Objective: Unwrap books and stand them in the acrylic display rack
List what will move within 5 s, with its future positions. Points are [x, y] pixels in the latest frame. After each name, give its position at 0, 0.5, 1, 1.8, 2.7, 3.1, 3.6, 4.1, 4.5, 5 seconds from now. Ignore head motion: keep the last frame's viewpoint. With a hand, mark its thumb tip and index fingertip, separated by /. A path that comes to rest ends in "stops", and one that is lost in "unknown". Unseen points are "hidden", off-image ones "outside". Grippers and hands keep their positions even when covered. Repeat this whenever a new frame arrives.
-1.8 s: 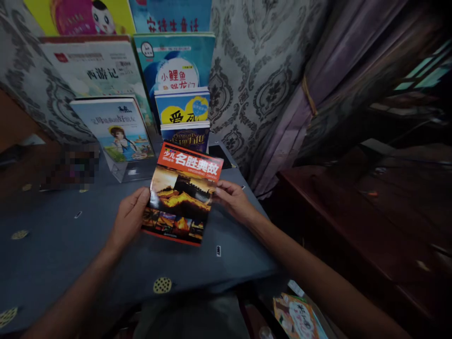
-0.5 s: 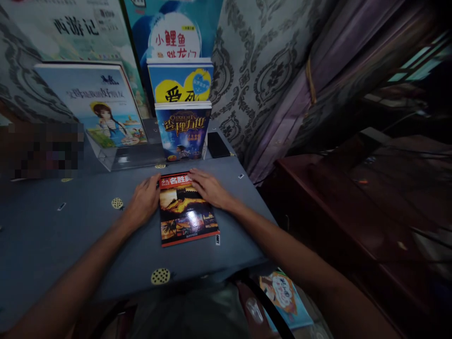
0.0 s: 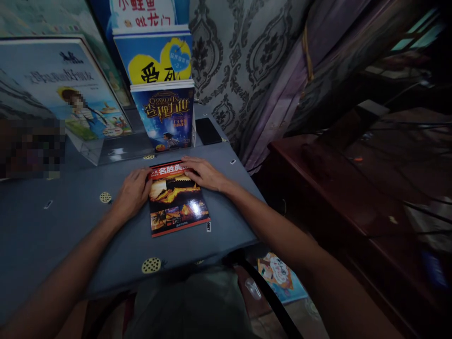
red book with Great Wall cover: [176, 196] [177, 195] [176, 194] [174, 193] [175, 196] [177, 195] [176, 195] [176, 194] [175, 195] [169, 204]
left hand: [152, 180]/[155, 172] [152, 179]/[155, 173] [152, 180]/[155, 174] [149, 177]/[155, 172] [151, 182]/[154, 173] [150, 181]/[154, 175] [158, 192]/[162, 186] [200, 230]/[194, 201] [188, 228]/[191, 212] [158, 248]/[173, 228]
right hand: [184, 173]/[177, 167] [185, 174]/[179, 166] [191, 184]/[182, 177] [186, 200]/[177, 193] [173, 172]/[167, 169] [181, 166]/[176, 163] [184, 165]/[179, 162] [185, 160]/[177, 158] [187, 160]/[180, 159] [189, 161]/[182, 161]

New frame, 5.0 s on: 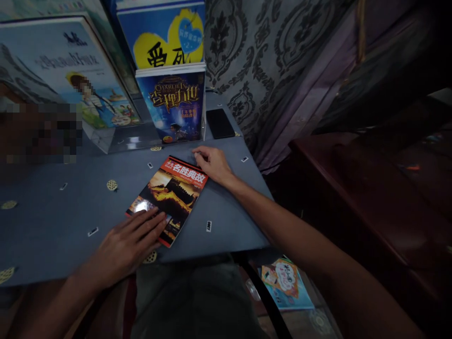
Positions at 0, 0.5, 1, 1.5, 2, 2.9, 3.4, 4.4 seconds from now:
red book with Great Wall cover: [169, 198] [169, 192] [171, 191] [170, 191] [161, 192] [158, 188] [173, 195] [178, 197]
left hand: [154, 240]/[170, 223] [177, 228]/[177, 211] [156, 233]/[165, 236] [154, 217]/[157, 227] [123, 191]/[125, 198] [118, 184]/[118, 191] [154, 199]/[153, 213] [167, 213]/[164, 191]
right hand: [195, 154]/[188, 153] [193, 158]/[187, 157] [193, 148]/[194, 159] [200, 134]/[191, 149] [191, 154]/[189, 153] [193, 161]/[191, 155] [198, 151]/[196, 149] [197, 173]/[193, 163]

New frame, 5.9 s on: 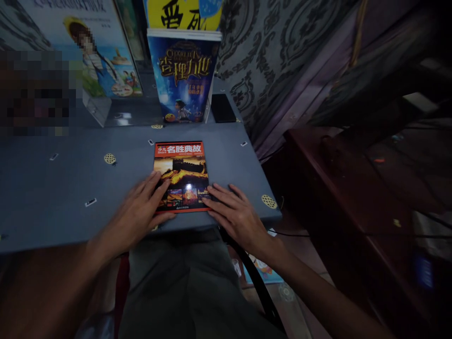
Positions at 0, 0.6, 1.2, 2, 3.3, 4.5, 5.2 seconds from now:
red book with Great Wall cover: [181, 174] [183, 173] [176, 175] [167, 168] [159, 166] [152, 172] [147, 162]
left hand: [173, 212]/[170, 181] [200, 210]/[195, 184] [182, 211]/[185, 195] [174, 190]/[179, 176] [192, 168]/[188, 164] [155, 180]/[153, 166] [155, 198]/[156, 175]
right hand: [211, 210]/[199, 201] [204, 187]/[196, 179] [199, 145]/[192, 142] [205, 143]/[197, 141] [201, 151]/[197, 150] [195, 172]/[187, 173] [186, 146]/[175, 144]

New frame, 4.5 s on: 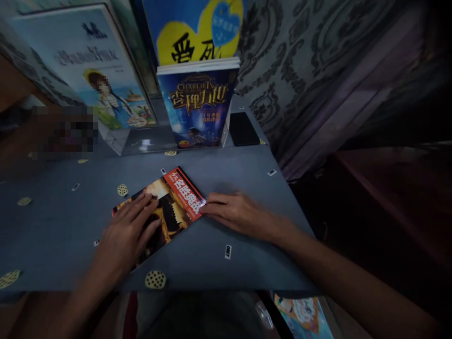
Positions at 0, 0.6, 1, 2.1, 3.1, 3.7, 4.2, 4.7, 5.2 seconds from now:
red book with Great Wall cover: [160, 213] [156, 198] [157, 197] [154, 194] [158, 206] [133, 174] [126, 200] [125, 188] [138, 188]
left hand: [162, 223]/[161, 203] [161, 244]/[165, 214] [158, 241]/[167, 225] [153, 239]/[162, 224] [143, 170]/[148, 169] [79, 162]/[105, 152] [51, 185]/[104, 198] unknown
right hand: [208, 212]/[200, 212] [199, 177]/[187, 173] [195, 183]/[186, 181] [168, 251]/[158, 246] [177, 201]/[179, 174] [171, 187]/[147, 162] [172, 220]/[142, 218] [180, 208]/[148, 195] [181, 206]/[148, 196]

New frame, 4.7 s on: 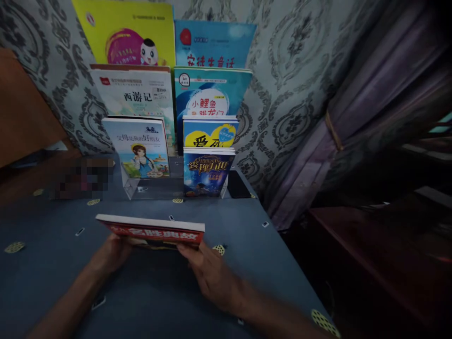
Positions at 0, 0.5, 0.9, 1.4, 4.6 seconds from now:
red book with Great Wall cover: [152, 235] [161, 236] [165, 233] [168, 222] [144, 173]
right hand: [195, 259]/[176, 244] [196, 256]/[178, 245] [195, 250]/[188, 246] [191, 232]/[190, 215] [165, 175]/[161, 175]

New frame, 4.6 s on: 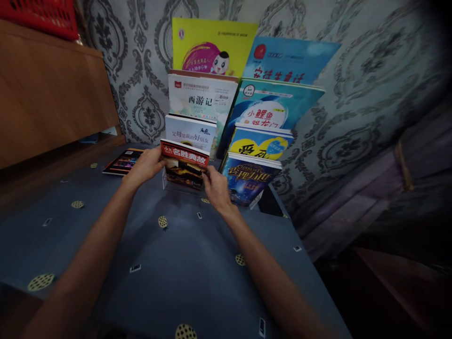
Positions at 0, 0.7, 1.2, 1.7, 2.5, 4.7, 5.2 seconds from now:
black book with colorful cover: [126, 162] [126, 162] [126, 162] [126, 162] [126, 162] [150, 212] [146, 209]
left hand: [164, 161]/[170, 154] [166, 160]/[166, 161] [166, 160]/[165, 158] [166, 160]/[163, 157] [168, 160]/[161, 157] unknown
right hand: [204, 174]/[200, 173] [206, 176]/[203, 165] [205, 177]/[202, 165] [205, 178]/[203, 166] [207, 177]/[206, 163] [178, 204]/[172, 202] [181, 204]/[174, 201]

